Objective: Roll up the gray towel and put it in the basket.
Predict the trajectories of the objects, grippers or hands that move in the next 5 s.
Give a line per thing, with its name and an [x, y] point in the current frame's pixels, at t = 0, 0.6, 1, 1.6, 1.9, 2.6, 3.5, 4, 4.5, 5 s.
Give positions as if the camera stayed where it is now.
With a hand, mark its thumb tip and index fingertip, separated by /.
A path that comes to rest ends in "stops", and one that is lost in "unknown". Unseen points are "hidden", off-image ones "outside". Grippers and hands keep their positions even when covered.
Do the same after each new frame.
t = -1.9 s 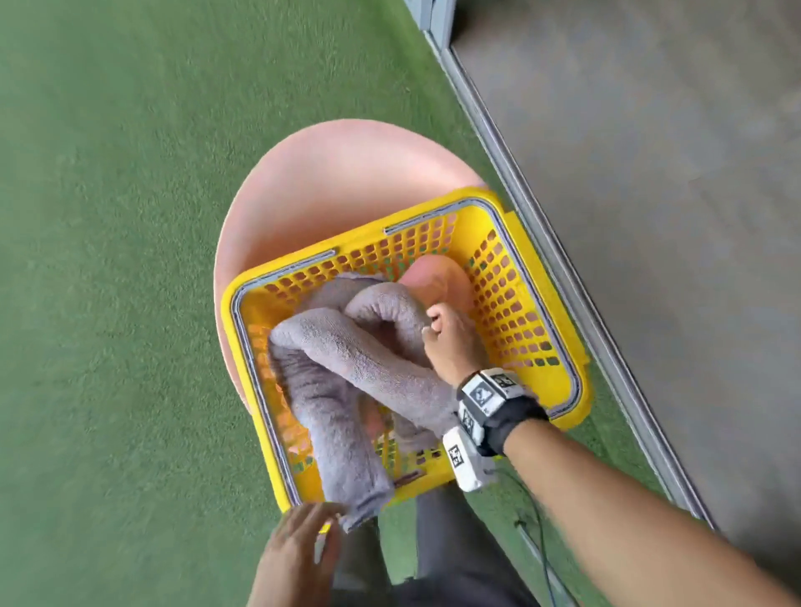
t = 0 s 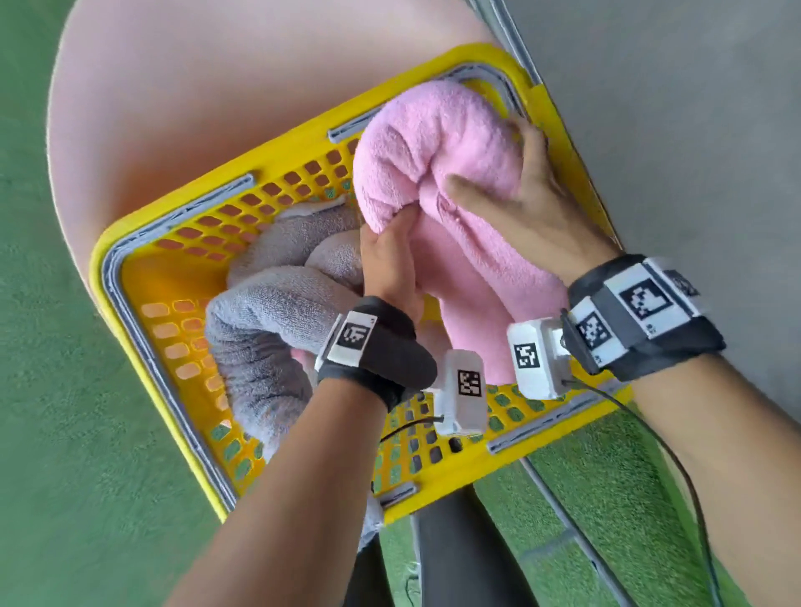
pink rolled towel: [457, 213] [485, 248] [469, 256] [469, 254] [448, 261] [377, 254] stops
gray rolled towel: [269, 332] [269, 332] [269, 332] [269, 332] [269, 332] [310, 320] [460, 245] [454, 254] [454, 254] hidden
gray rolled towel: [340, 257] [340, 257] [340, 257] [340, 257] [340, 257] [340, 257] [340, 257] [354, 312] [343, 317] [460, 260]
left hand: [422, 206]/[411, 202] [411, 228]/[410, 221] unknown
right hand: [443, 186]/[509, 122] [472, 266]/[508, 211] [455, 262]/[491, 230] [460, 257]/[496, 223] [443, 275]/[473, 237] [368, 370]/[382, 341] [480, 242]/[494, 190] [365, 357]/[391, 359] [357, 311]/[375, 295] [478, 239]/[497, 181]

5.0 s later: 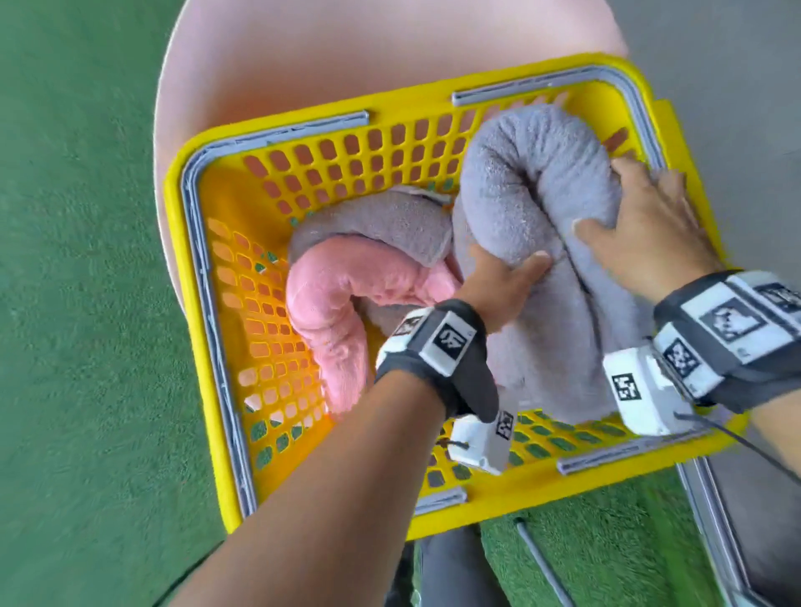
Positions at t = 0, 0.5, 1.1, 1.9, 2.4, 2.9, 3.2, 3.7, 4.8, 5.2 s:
gray rolled towel: [551, 244] [534, 246] [534, 246] [534, 246] [534, 246] [534, 246] [534, 246] [534, 246] [535, 259] [520, 265]
pink rolled towel: [344, 294] [346, 291] [349, 293] [353, 290] [350, 281] [376, 305] [378, 304] [352, 295] [365, 280] [365, 280]
gray rolled towel: [376, 221] [376, 221] [376, 221] [355, 209] [331, 247] [308, 282] [311, 274] [386, 335] hidden hidden
left hand: [554, 258]/[518, 255] [356, 335]/[344, 344] [358, 336]/[346, 343] [388, 311]/[387, 312] [358, 297]/[354, 314] [372, 307]/[340, 327] [364, 299]/[345, 320] [352, 319]/[304, 337] [527, 289]/[472, 284] [515, 305]/[466, 297]
right hand: [577, 223]/[608, 168] [409, 318]/[427, 284] [395, 313]/[424, 250] [362, 274]/[363, 236] [365, 264]/[391, 249] [400, 313]/[423, 312] [398, 309]/[424, 311] [375, 280]/[410, 234] [554, 269]/[606, 228] [528, 306]/[577, 257]

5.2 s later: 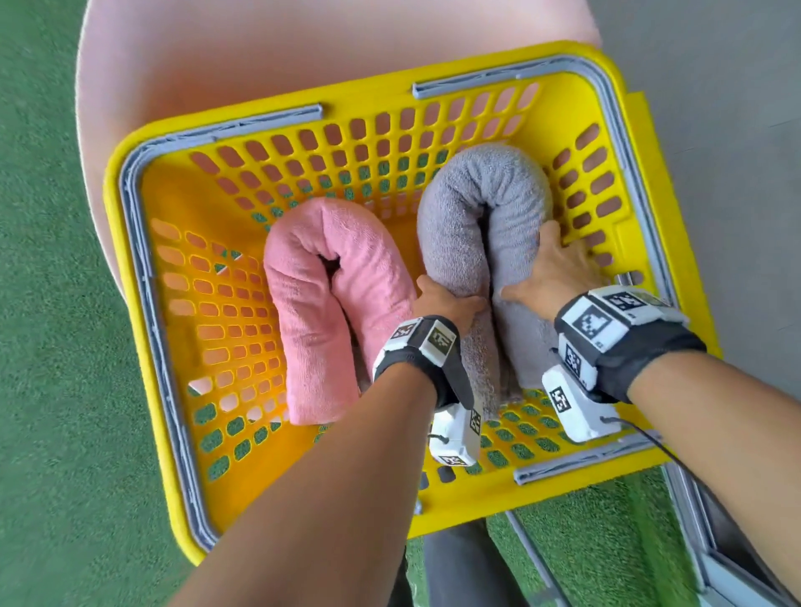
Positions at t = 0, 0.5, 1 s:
gray rolled towel: [488, 257] [428, 250] [337, 293]
left hand: [484, 297]/[437, 289] [386, 293]/[351, 281] [298, 326]/[290, 331]
right hand: [497, 299]/[547, 247] [477, 279]/[517, 226] [397, 311]/[409, 279]

